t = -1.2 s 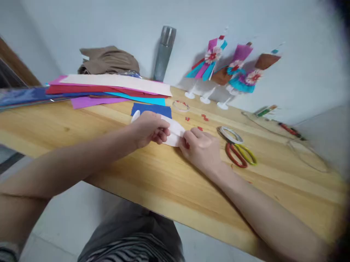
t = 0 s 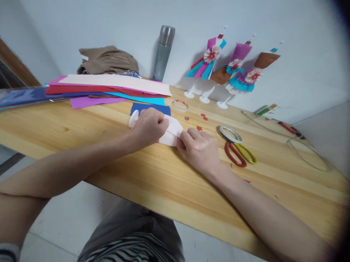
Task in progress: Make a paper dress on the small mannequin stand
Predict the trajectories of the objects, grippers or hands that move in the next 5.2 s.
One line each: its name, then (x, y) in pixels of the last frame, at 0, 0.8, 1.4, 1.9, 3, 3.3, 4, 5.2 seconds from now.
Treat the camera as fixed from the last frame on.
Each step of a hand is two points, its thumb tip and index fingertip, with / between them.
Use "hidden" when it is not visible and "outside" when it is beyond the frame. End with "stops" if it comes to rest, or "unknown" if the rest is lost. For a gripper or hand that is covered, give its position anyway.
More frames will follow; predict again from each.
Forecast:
left hand: (162, 124)/(160, 135) (161, 122)/(155, 129) (163, 124)/(162, 132) (173, 127)/(166, 136) (166, 124)/(166, 130) (167, 126)/(166, 129) (168, 127)/(165, 129) (166, 126)/(162, 136)
right hand: (183, 138)/(184, 143) (183, 138)/(183, 143) (182, 138)/(184, 143) (182, 138)/(184, 143) (179, 137)/(185, 143) (179, 139)/(185, 143) (175, 144)/(183, 141) (183, 136)/(181, 137)

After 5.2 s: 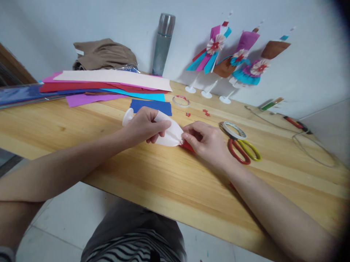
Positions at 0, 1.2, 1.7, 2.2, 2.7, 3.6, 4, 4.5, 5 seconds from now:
small mannequin with pale paper skirt and red bodice: (172, 133) (170, 131) (167, 129) (165, 128) (165, 128) (166, 127) (167, 127) (167, 127) (166, 123)
left hand: (167, 124)/(162, 135) (167, 121)/(163, 132) (162, 120)/(159, 128) (159, 119)/(154, 128) (159, 120)/(152, 128) (157, 118)/(149, 126) (157, 116)/(149, 125) (157, 114)/(149, 123) (152, 113)/(147, 122)
right hand: (185, 134)/(183, 135) (180, 138)/(183, 144) (177, 138)/(180, 142) (176, 140)/(176, 138) (176, 141)/(171, 137) (174, 140)/(172, 136) stops

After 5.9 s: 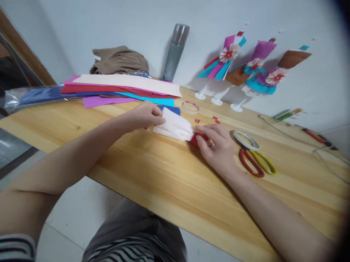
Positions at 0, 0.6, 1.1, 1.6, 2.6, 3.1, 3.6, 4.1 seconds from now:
left hand: (161, 123)/(153, 124) (160, 127)/(158, 127) (164, 123)/(161, 125) (169, 127)/(164, 128) (167, 121)/(166, 123) (168, 120)/(169, 121) (171, 121)/(171, 122) (174, 119)/(171, 121)
right hand: (200, 135)/(194, 129) (197, 136)/(192, 130) (194, 137)/(191, 126) (195, 137)/(191, 124) (186, 129)/(177, 124) (184, 130)/(174, 125) (195, 126)/(187, 115) (195, 126)/(189, 115)

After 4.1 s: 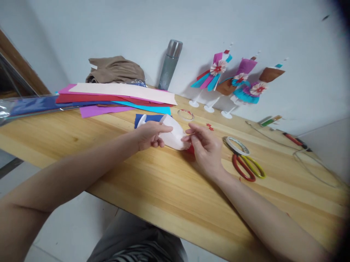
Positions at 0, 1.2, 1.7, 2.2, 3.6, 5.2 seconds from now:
small mannequin with pale paper skirt and red bodice: (174, 135) (179, 134) (176, 134) (174, 134) (173, 134) (170, 122)
left hand: (173, 129)/(171, 132) (175, 133)/(167, 131) (167, 127)/(165, 126) (168, 112)/(162, 127) (163, 108)/(161, 125) (157, 98)/(157, 114)

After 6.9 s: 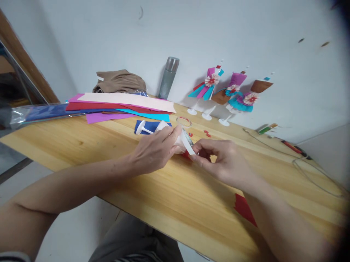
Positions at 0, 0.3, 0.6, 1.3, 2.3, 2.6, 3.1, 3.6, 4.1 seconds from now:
white tape roll: (187, 142) (186, 142) (187, 143) (186, 147) (187, 146) (188, 147) (197, 162) (200, 165) (202, 168)
left hand: (177, 146)/(182, 129) (175, 144)/(181, 128) (178, 148)/(183, 130) (176, 140)/(177, 145) (176, 146)/(169, 150) (176, 148)/(173, 151) (184, 158)/(179, 162) (190, 161)/(181, 168) (189, 164)/(184, 169)
right hand: (192, 155)/(197, 162) (191, 156)/(196, 162) (190, 157)/(197, 164) (191, 158)/(194, 164) (196, 157)/(195, 163) (197, 156)/(198, 161) (205, 166)/(203, 169) (248, 156)/(218, 153) (243, 160)/(242, 163)

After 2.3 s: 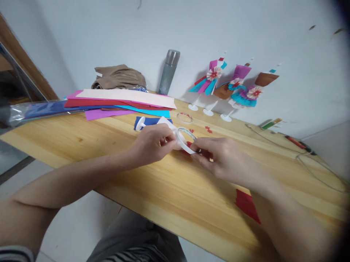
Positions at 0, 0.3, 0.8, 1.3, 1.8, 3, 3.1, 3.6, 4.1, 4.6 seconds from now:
white tape roll: (187, 141) (189, 142) (197, 157) (202, 161) (201, 163) (194, 145) stops
scissors with red and yellow handles: (257, 162) (257, 162) (257, 162) (257, 162) (243, 163) (219, 202) (216, 194) (212, 189) (217, 186) (216, 189)
left hand: (176, 142)/(169, 146) (176, 144)/(173, 147) (184, 154)/(179, 158) (190, 157)/(181, 164) (190, 160)/(184, 165) (187, 148)/(181, 154) (187, 148)/(181, 154) (188, 152)/(183, 158) (189, 157)/(184, 162) (188, 156)/(185, 160)
right hand: (197, 153)/(196, 159) (198, 152)/(199, 157) (206, 162)/(203, 165) (252, 151)/(219, 148) (245, 155)/(244, 158) (247, 204)/(188, 187) (238, 196)/(192, 187) (227, 186)/(194, 177) (235, 181)/(195, 178) (221, 180)/(194, 176)

